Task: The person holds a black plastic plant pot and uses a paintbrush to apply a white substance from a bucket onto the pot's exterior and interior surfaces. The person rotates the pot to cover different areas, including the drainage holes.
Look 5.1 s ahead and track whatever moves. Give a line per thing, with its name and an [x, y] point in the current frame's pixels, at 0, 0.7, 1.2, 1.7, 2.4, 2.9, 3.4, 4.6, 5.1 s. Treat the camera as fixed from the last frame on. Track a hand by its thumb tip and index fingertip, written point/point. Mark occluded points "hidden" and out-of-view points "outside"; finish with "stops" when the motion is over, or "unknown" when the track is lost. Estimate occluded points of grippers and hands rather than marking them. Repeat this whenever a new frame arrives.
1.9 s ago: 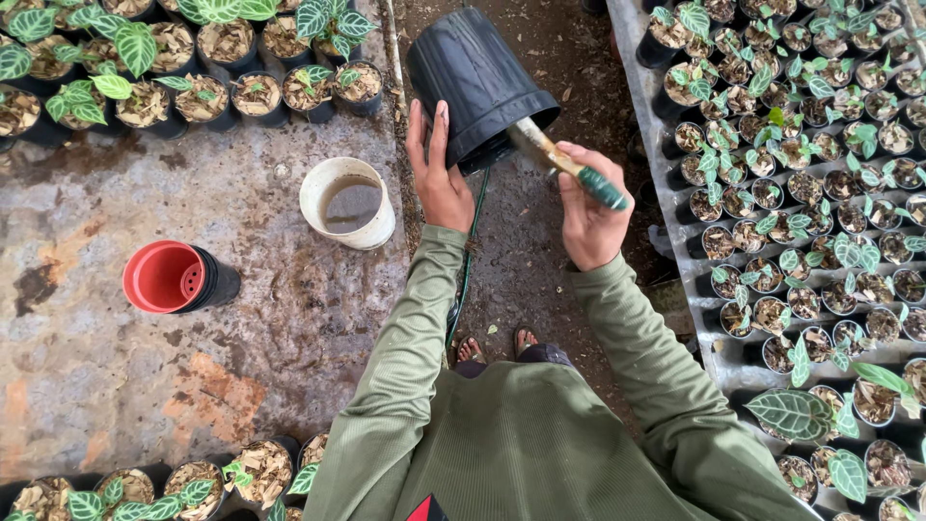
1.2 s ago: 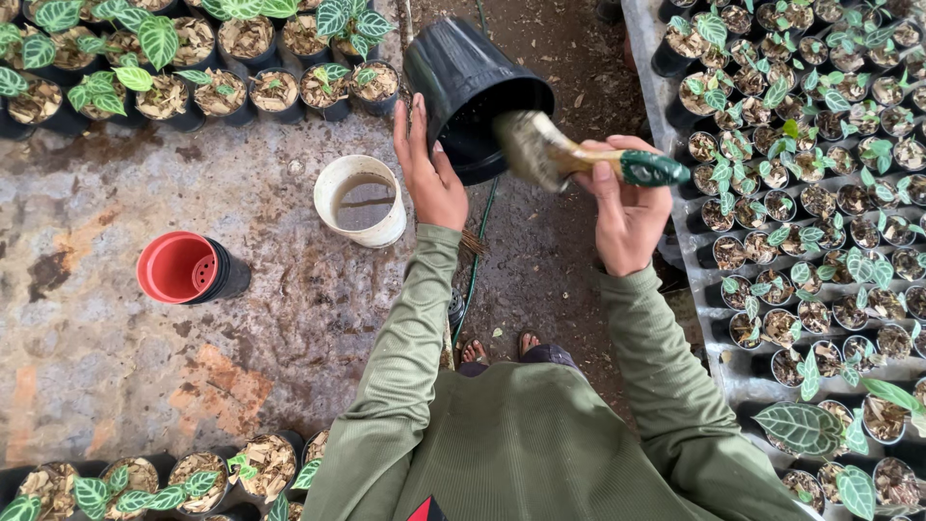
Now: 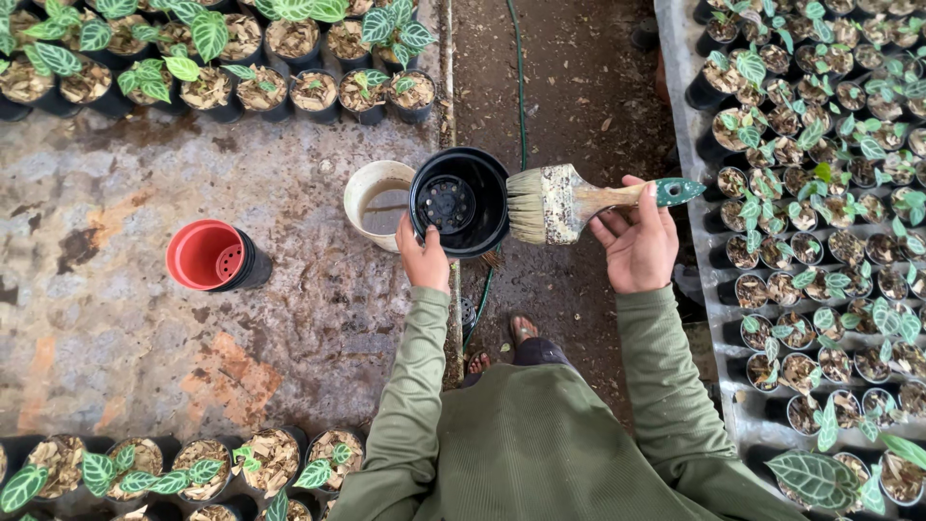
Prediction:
black plastic plant pot: [459, 201] [400, 261] [386, 296] [389, 310] [378, 286] [385, 232] [405, 199] [442, 192] [438, 189]
paintbrush with green-tipped wooden handle: [593, 200] [470, 137] [387, 175] [382, 209] [387, 158] [414, 166] [433, 208] [460, 194] [460, 185]
left hand: [432, 226]/[410, 205] [383, 287]/[356, 276] [385, 328]/[363, 332] [398, 339]/[376, 351] [377, 322]/[368, 324] [368, 272]/[366, 273] [376, 241]/[384, 229] [400, 226]/[390, 204] [411, 232]/[393, 202]
right hand: [655, 188]/[628, 180] [496, 115]/[489, 114] [388, 170]/[386, 162] [383, 208]/[377, 200] [400, 127]/[403, 134] [435, 148]/[431, 133] [462, 207]/[453, 192] [483, 194]/[477, 177] [467, 175]/[471, 162]

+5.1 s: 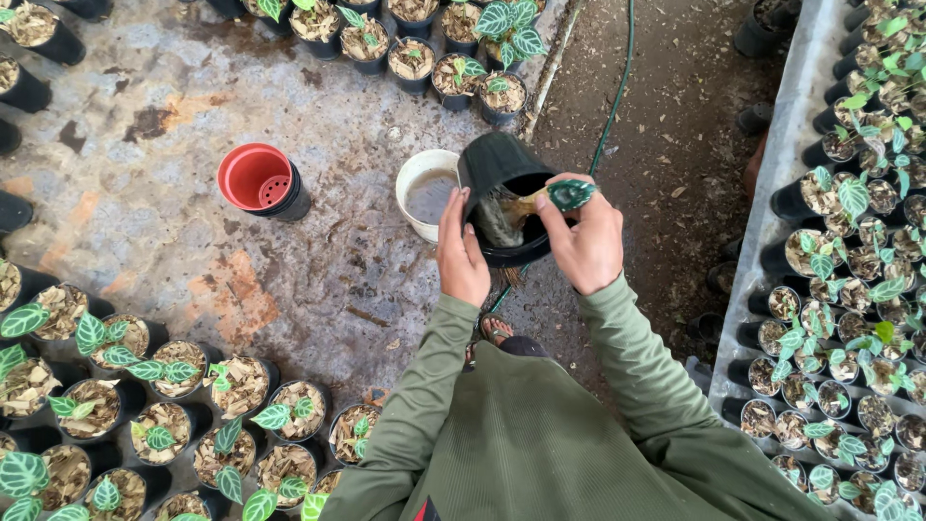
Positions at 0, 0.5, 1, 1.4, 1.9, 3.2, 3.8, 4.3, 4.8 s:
black plastic plant pot: [506, 198] [490, 188] [493, 191] [502, 198] [501, 184] [482, 202] [492, 215] [497, 233] [514, 247]
paintbrush with green-tipped wooden handle: [531, 205] [547, 203] [529, 195] [535, 192] [550, 194] [531, 232] [584, 231] [526, 237] [547, 225]
left hand: [465, 228]/[461, 194] [460, 234]/[460, 189] [456, 223]/[441, 187] [468, 224]/[462, 186] [456, 215]/[437, 184] [442, 220]/[426, 182] [450, 234]/[438, 201] [473, 234]/[466, 192] [502, 242]/[502, 204]
right hand: [541, 199]/[550, 189] [563, 191]/[577, 188] [539, 211]/[552, 189] [538, 201]/[552, 188] [583, 208]/[595, 195] [554, 257]/[556, 236] [606, 247]/[625, 228] [537, 260]/[545, 239] [552, 219]/[566, 203]

